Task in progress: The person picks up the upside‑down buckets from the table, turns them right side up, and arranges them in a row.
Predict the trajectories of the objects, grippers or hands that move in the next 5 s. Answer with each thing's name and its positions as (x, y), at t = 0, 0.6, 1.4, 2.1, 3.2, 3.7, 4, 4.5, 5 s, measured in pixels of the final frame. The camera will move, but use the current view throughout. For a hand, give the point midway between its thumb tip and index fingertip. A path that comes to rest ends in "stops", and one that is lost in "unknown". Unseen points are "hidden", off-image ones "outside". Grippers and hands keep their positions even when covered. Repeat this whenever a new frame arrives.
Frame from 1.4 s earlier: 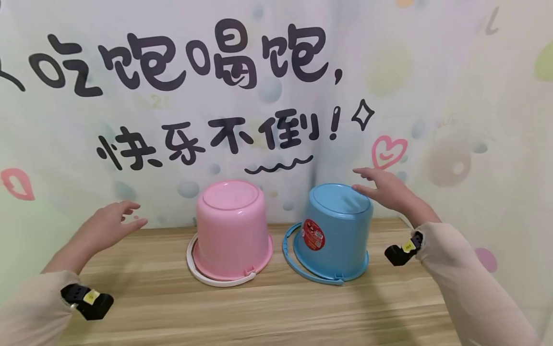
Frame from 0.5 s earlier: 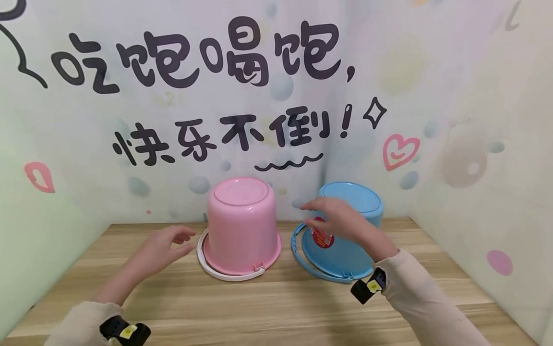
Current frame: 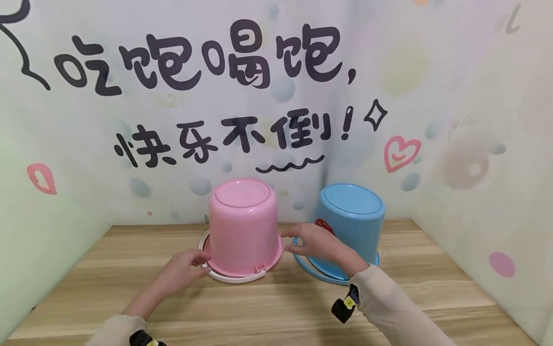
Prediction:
pink bucket with white handle: (244, 229) (244, 229) (243, 229) (244, 228) (245, 214) (242, 203) (241, 218) (237, 236) (246, 231)
left hand: (212, 263) (215, 266) (219, 276) (221, 276) (217, 259) (217, 247) (217, 236) (210, 214) (207, 200)
right hand: (282, 243) (274, 258) (275, 260) (276, 260) (278, 249) (285, 235) (284, 224) (278, 203) (274, 185)

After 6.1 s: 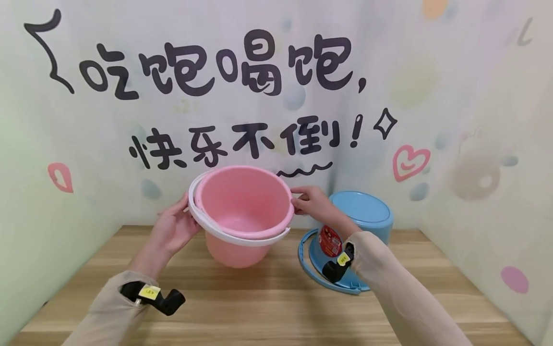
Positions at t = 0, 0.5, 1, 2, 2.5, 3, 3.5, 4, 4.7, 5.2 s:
pink bucket with white handle: (241, 216) (243, 230) stops
left hand: (194, 191) (194, 206) (191, 209) (196, 231) (196, 233) (198, 241) (224, 263) (269, 272) (311, 255) (320, 258)
right hand: (288, 195) (285, 200) (283, 199) (283, 197) (285, 198) (300, 201) (318, 220) (344, 240) (377, 259) (385, 260)

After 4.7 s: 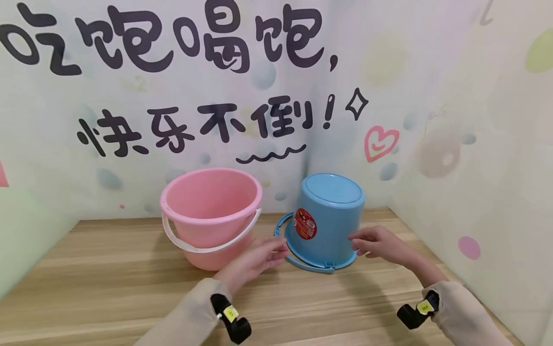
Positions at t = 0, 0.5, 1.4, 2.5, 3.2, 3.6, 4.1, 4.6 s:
blue bucket with red sticker: (327, 222) (327, 222) (327, 222) (327, 222) (337, 207) (335, 207) (333, 205) (330, 203)
left hand: (285, 241) (295, 243) (306, 263) (304, 262) (313, 253) (316, 254) (317, 251) (321, 244)
right hand: (350, 241) (357, 241) (358, 241) (357, 243) (363, 229) (367, 231) (368, 230) (372, 233)

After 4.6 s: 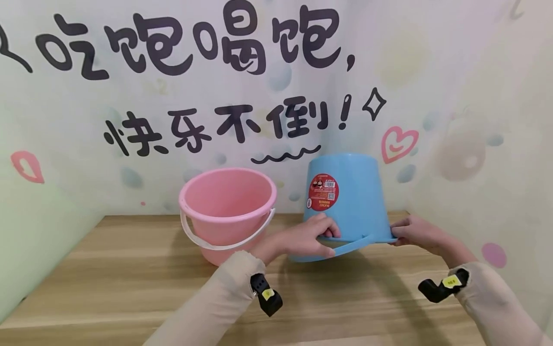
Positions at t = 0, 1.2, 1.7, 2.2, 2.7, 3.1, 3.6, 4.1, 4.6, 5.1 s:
blue bucket with red sticker: (345, 205) (339, 214) (344, 225) (349, 226) (344, 214) (344, 207) (341, 217) (343, 224) stops
left hand: (335, 246) (332, 226) (326, 214) (317, 204) (307, 192) (306, 185) (302, 188) (303, 192) (300, 196) (296, 201)
right hand: (388, 236) (387, 216) (388, 203) (383, 192) (389, 203) (387, 205) (386, 198) stops

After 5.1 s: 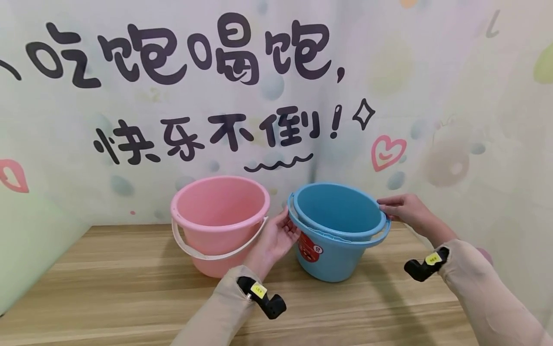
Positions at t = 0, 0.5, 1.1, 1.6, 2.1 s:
left hand: (289, 208) (286, 223) (288, 225) (289, 230) (298, 226)
right hand: (377, 205) (376, 204) (377, 205) (384, 203) (390, 207)

